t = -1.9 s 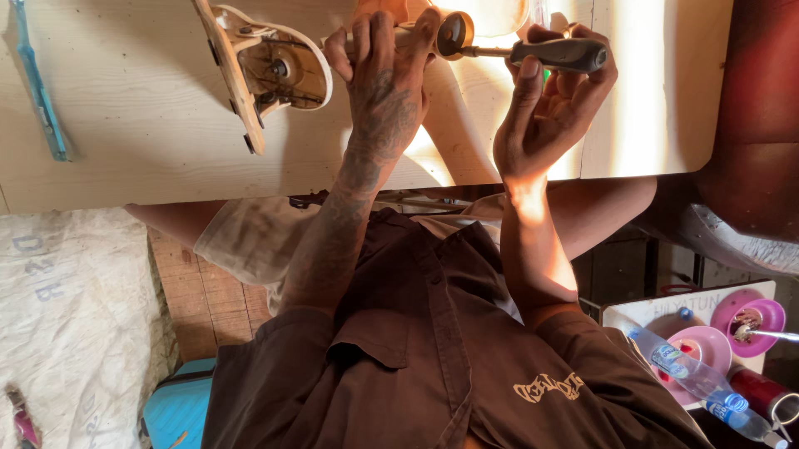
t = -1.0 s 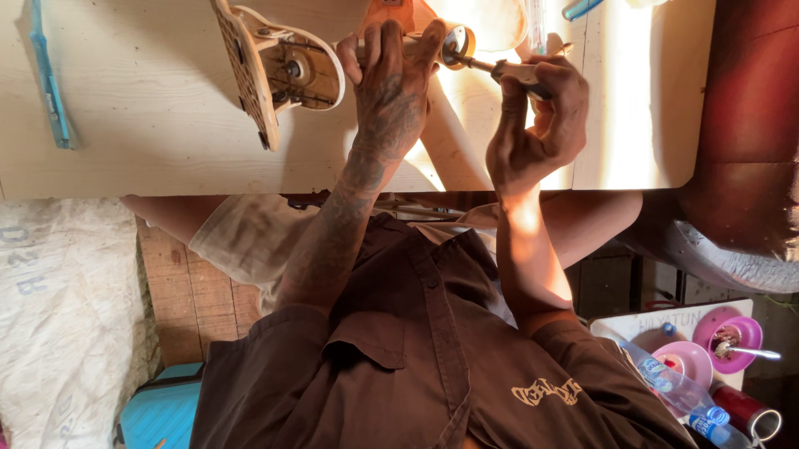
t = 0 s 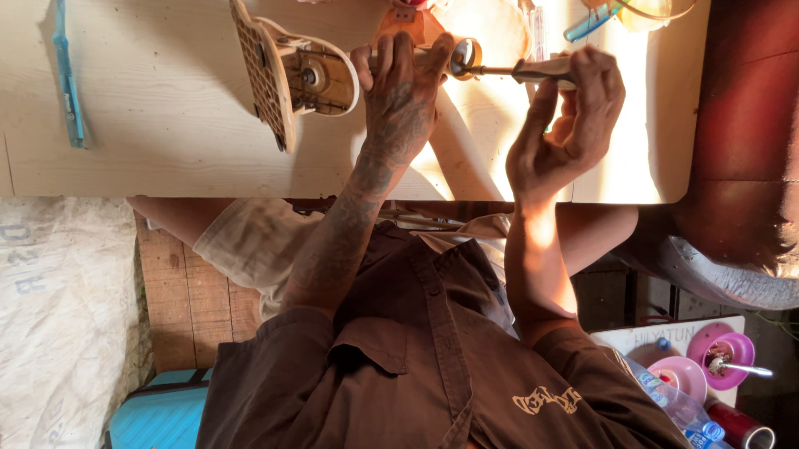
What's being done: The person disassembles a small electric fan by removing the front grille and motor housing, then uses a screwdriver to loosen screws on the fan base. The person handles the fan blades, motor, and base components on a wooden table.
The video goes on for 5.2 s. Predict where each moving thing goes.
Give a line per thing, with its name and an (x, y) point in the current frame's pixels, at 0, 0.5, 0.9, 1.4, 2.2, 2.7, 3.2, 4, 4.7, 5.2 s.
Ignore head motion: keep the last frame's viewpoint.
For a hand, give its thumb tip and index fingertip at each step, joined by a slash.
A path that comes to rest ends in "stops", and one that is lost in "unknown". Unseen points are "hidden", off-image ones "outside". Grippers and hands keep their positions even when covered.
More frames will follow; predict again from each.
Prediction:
cream fan stand with clip base and motor cup: (315, 75) (318, 79) (317, 78) (316, 76) (314, 76) (316, 73) (318, 71) (324, 89) stops
black-handled screwdriver: (534, 71) (539, 76) (542, 82) (539, 81) (546, 79) (519, 116) (564, 96) (461, 56) (466, 57) (475, 59)
left hand: (429, 73)/(449, 36) (440, 69)/(449, 34) (445, 70)/(449, 34) (445, 71)/(447, 34) (440, 73)/(448, 31) (437, 73)/(448, 35) (445, 69)/(451, 35) (442, 74)/(460, 47) stops
right hand: (548, 90)/(576, 66) (537, 86)/(596, 57) (526, 80)/(595, 54) (525, 76)/(581, 45) (494, 70)/(531, 60) (467, 77)/(490, 67) (507, 70)/(540, 41) (474, 69)/(480, 71) (469, 74)/(484, 76) (475, 77)/(479, 77)

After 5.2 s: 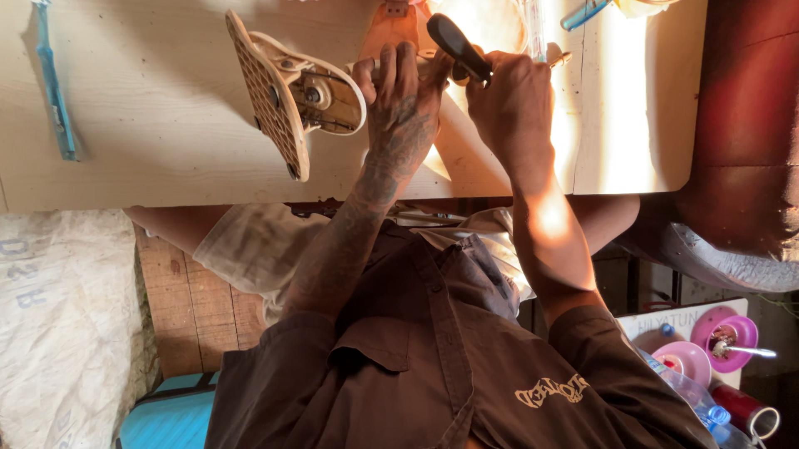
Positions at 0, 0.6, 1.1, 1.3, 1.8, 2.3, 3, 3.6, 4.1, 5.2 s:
cream fan stand with clip base and motor cup: (321, 95) (322, 94) (318, 90) (318, 91) (315, 75) stops
black-handled screwdriver: (469, 57) (463, 53) (540, 52) (573, 31) (549, 46) (541, 40) (542, 39) (541, 35) (540, 24) (537, 25)
left hand: (435, 76)/(450, 46) (432, 81)/(449, 48) (425, 75)/(446, 36) (428, 74)/(448, 37) (448, 71)/(451, 33) (450, 67)/(456, 30) (450, 68)/(454, 29) stops
right hand: (470, 75)/(474, 75) (469, 79)/(482, 79) (516, 63)/(523, 65) (587, 18)/(573, 13) (519, 54)/(524, 28) (514, 52)/(515, 28) (515, 49)/(515, 29) (506, 34)/outside (519, 23)/outside (498, 24)/outside

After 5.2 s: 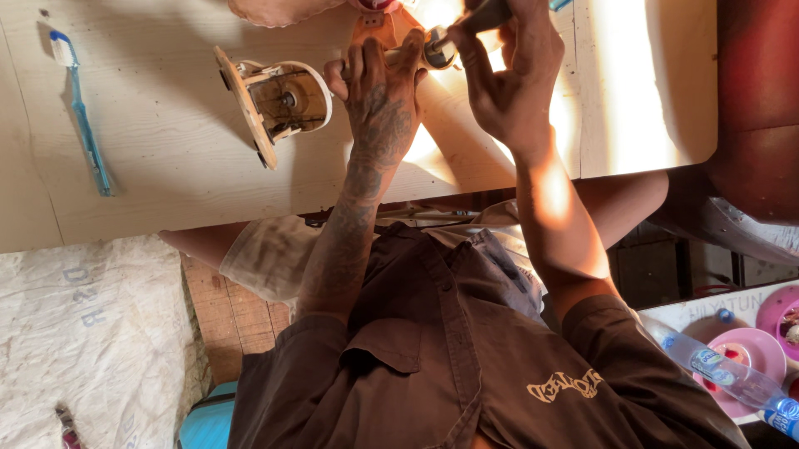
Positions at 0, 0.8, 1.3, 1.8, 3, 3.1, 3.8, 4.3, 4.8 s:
black-handled screwdriver: (481, 20) (481, 20) (482, 23) (497, 18) (474, 60) (490, 52) (498, 62) (459, 65) (561, 40)
small round metal plate: (437, 47) (438, 47) (438, 48) (439, 49) (451, 45) (459, 41) hidden hidden (496, 66)
left hand: (425, 71)/(419, 31) (427, 68)/(418, 29) (426, 71)/(421, 35) (425, 72)/(422, 36) (418, 74)/(415, 36) (419, 76)/(416, 38) (412, 82)/(419, 42) (410, 85)/(420, 48) (419, 81)/(416, 43)
right hand: (447, 25)/outside (453, 22)/outside (442, 39)/outside (450, 28)/(486, 2) (458, 56)/(460, 47) (468, 50)/(468, 40) (468, 65)/(474, 57) (445, 62)/(445, 49) (527, 35)/(530, 45)

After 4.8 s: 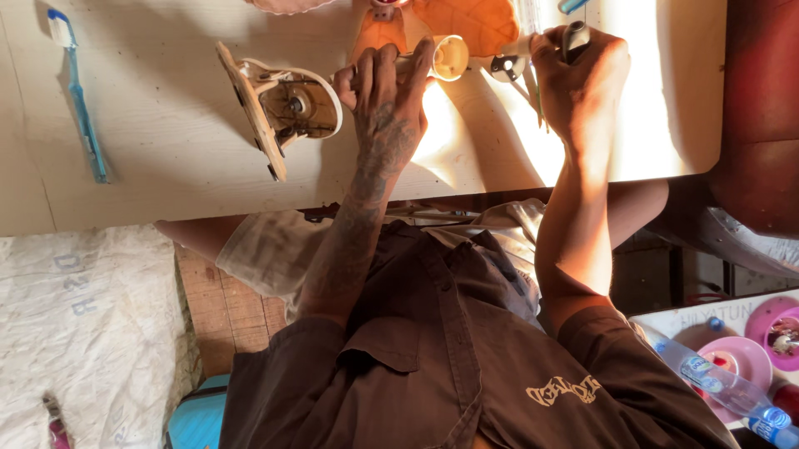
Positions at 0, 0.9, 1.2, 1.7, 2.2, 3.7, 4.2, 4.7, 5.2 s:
cream fan stand with clip base and motor cup: (303, 105) (307, 105) (302, 126) (307, 143) (311, 150) (246, 63) (229, 43) stops
black-handled screwdriver: (574, 41) (586, 53) (555, 112) (528, 131) (524, 127) (478, 106) (462, 101) (455, 108) (460, 108)
orange fan blades with red motor hub: (387, 3) (387, 3) (387, 3) (387, 3) (387, 3) (387, 3) (387, 3) outside outside
left hand: (427, 78)/(426, 39) (431, 80)/(431, 38) (418, 85)/(430, 54) (457, 114)/(463, 78) (464, 117)/(462, 76) outside (387, 33)/outside outside outside
right hand: (539, 35)/(542, 45) (560, 46)/(562, 38) (519, 85)/(513, 66) (511, 112)/(494, 66) (503, 108)/(490, 62) (457, 100)/(468, 55) (456, 92)/(451, 69) (451, 97)/(444, 82) (456, 100)/(451, 77)

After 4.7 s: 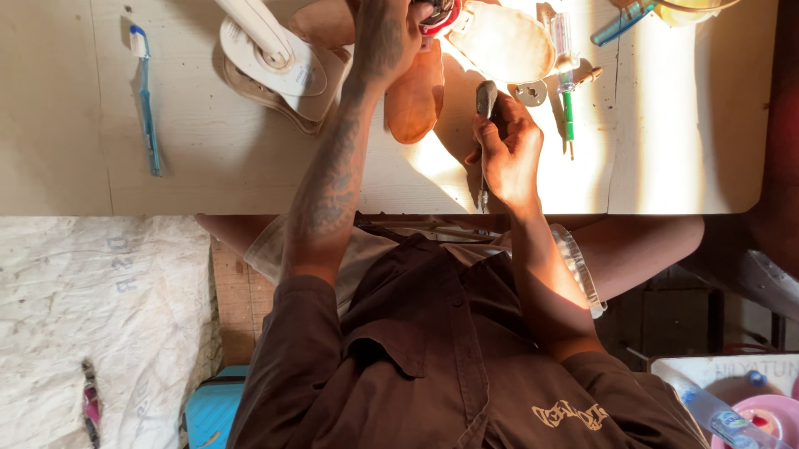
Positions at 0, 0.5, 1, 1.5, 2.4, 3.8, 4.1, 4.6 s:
black-handled screwdriver: (484, 125) (490, 125) (488, 199) (491, 193) (492, 127) (494, 130) (496, 125) (498, 139)
orange fan blades with red motor hub: (434, 12) (459, 5) (494, 38) (487, 35) (452, 39) (454, 56) (454, 66) (446, 87)
left hand: (425, 6)/outside (433, 8)/outside (485, 48)/(481, 22) (474, 58)/(484, 37) (473, 75)/(449, 59) (471, 93)/(452, 83) (475, 105)/(442, 86) (454, 105)/(428, 87)
right hand: (481, 115)/(476, 100) (486, 117)/(484, 95) (477, 124)/(492, 85) (481, 108)/(499, 90) (487, 120)/(481, 100) (488, 128)/(482, 100) (486, 124)/(495, 93) (495, 141)/(477, 108)

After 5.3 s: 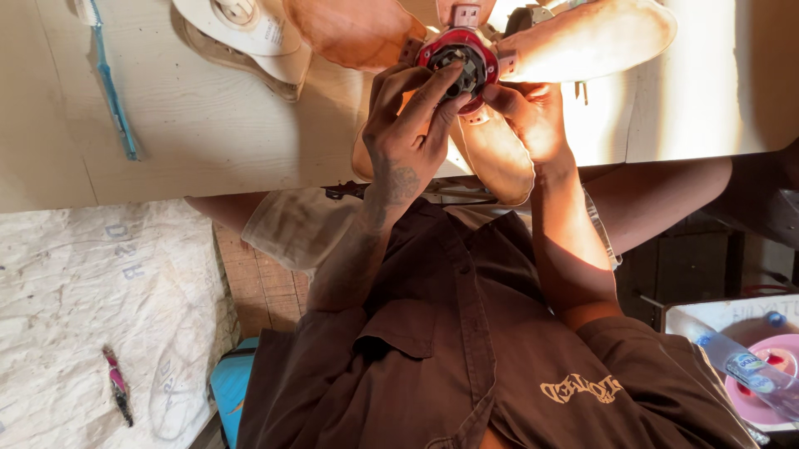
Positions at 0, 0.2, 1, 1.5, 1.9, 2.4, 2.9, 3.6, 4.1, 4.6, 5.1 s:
left hand: (466, 99)/(453, 65) (466, 93)/(447, 68) (465, 98)/(455, 73) (471, 103)/(443, 79) (468, 105)/(449, 82) (467, 107)/(449, 85) (474, 104)/(451, 80) (474, 108)/(455, 87) (473, 109)/(437, 72) (433, 89)/(425, 77) (424, 80)/(425, 54)
right hand: (487, 90)/(482, 67) (488, 95)/(482, 71) (487, 95)/(484, 75) (487, 95)/(487, 74) (487, 95)/(487, 71) (490, 95)/(489, 75) (486, 98)/(486, 81) (489, 98)/(488, 77) (495, 93)/(490, 69) (499, 86)/(497, 59) (496, 81)/(482, 55)

